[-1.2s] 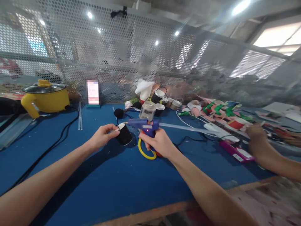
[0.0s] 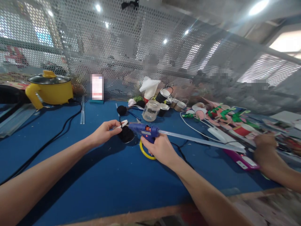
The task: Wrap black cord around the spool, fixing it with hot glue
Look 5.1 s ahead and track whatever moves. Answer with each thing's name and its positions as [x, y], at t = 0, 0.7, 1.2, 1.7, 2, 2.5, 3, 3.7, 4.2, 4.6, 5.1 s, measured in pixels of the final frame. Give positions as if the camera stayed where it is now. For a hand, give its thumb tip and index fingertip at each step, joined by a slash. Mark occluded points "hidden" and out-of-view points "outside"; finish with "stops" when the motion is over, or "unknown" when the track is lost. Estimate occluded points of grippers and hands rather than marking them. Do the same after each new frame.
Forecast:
blue hot glue gun: [147, 131] [145, 133] [148, 130] [148, 131] [149, 130] [150, 127] [146, 131] [151, 125] stops
right hand: [142, 136]/[143, 140] [142, 138]/[143, 141] [143, 136]/[146, 144] [143, 138]/[143, 142] [143, 136]/[148, 143] [144, 134]/[149, 142] [142, 137]/[144, 141] [145, 132]/[150, 140] stops

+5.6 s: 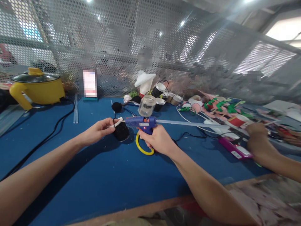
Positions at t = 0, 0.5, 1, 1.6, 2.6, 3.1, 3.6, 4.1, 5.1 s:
blue hot glue gun: [145, 122] [145, 123] [143, 126] [146, 121] [146, 119] [147, 119] [160, 97] [155, 98] [155, 97]
right hand: [139, 131]/[146, 139] [140, 132]/[145, 139] [138, 134]/[143, 142] [140, 131]/[146, 138] [140, 129]/[146, 137] [141, 129]/[144, 137] [152, 102]/[153, 104] [149, 92]/[152, 101] [121, 114]/[120, 117]

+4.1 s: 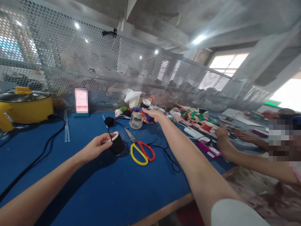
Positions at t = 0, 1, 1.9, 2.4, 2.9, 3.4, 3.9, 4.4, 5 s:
white spool wrapped in black cord: [117, 144] [119, 146] [121, 150] [122, 151] [124, 152] [123, 150] [119, 153] [118, 155] [118, 155]
left hand: [114, 141]/[109, 145] [116, 143]/[113, 145] [117, 143]/[115, 146] [117, 145]/[116, 147] [118, 145]/[117, 148] [116, 144]/[118, 144] [123, 148]/[120, 146] [120, 145]/[116, 149] [121, 145]/[117, 150]
right hand: [140, 108]/[143, 115] [119, 129]/[117, 132] [133, 135]/[131, 136] [132, 134]/[130, 136] [131, 136]/[134, 138] [129, 136]/[132, 138] [125, 141]/[127, 143] [125, 143]/[127, 144] [123, 143]/[125, 145]

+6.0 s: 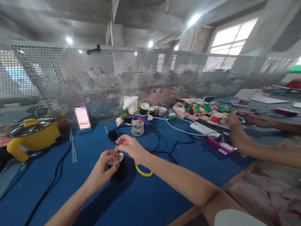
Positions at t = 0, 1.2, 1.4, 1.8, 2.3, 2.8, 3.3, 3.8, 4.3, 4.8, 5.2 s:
blue hot glue gun: [142, 118] [143, 119] [143, 116] [137, 139] [138, 153] [137, 155] [136, 155] [138, 152] [137, 154] [136, 155] [137, 149]
white spool wrapped in black cord: [119, 168] [116, 159] [116, 159] [116, 157] stops
left hand: [119, 162]/[117, 167] [113, 157]/[113, 161] [113, 156]/[113, 160] [112, 154]/[112, 157] [113, 154]/[112, 158] [114, 155]/[113, 157] [113, 155]/[112, 158] [113, 155]/[111, 158] [113, 155]/[110, 158] stops
right hand: [118, 147]/[117, 143] [142, 121]/[144, 124] [142, 122]/[145, 122] [135, 148]/[134, 151] [132, 158]/[135, 161] [131, 159]/[134, 160] [131, 159]/[134, 160] [131, 158]/[135, 159] [131, 158]/[134, 159] [131, 159]/[133, 160] [133, 155]/[138, 163]

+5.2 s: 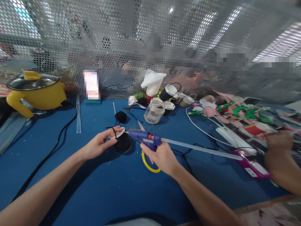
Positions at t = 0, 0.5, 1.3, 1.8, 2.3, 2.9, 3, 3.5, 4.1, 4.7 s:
blue hot glue gun: [148, 139] [148, 140] [148, 138] [142, 146] [148, 136] [157, 121] [163, 108] [163, 105] stops
left hand: [117, 139]/[113, 141] [117, 138]/[113, 142] [117, 139]/[112, 142] [117, 138]/[113, 141] [117, 139]/[112, 142] [116, 138]/[112, 141] [116, 138]/[112, 141] [117, 139]/[112, 141] [122, 146]/[120, 148] [119, 139]/[119, 143]
right hand: [142, 145]/[146, 154] [141, 146]/[145, 153] [142, 144]/[145, 152] [138, 150]/[138, 152] [142, 143]/[147, 151] [152, 128]/[155, 131] [157, 114]/[158, 119] [164, 100]/[161, 111] [111, 130]/[116, 139] [132, 127]/[133, 132]

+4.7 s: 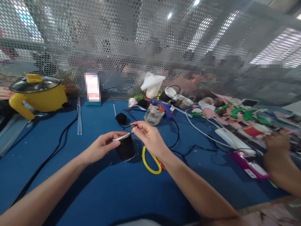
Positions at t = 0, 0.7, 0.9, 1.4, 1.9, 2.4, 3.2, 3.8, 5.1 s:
blue hot glue gun: [164, 107] [164, 107] [164, 107] [164, 107] [164, 107] [164, 107] [164, 107] [164, 101] [146, 141]
right hand: [133, 128]/[134, 133] [133, 130]/[136, 133] [132, 131]/[135, 134] [132, 133]/[133, 135] [129, 136]/[131, 139] [126, 141]/[129, 144] [167, 101]/[168, 103] [162, 105]/[163, 107] [140, 147]/[142, 151]

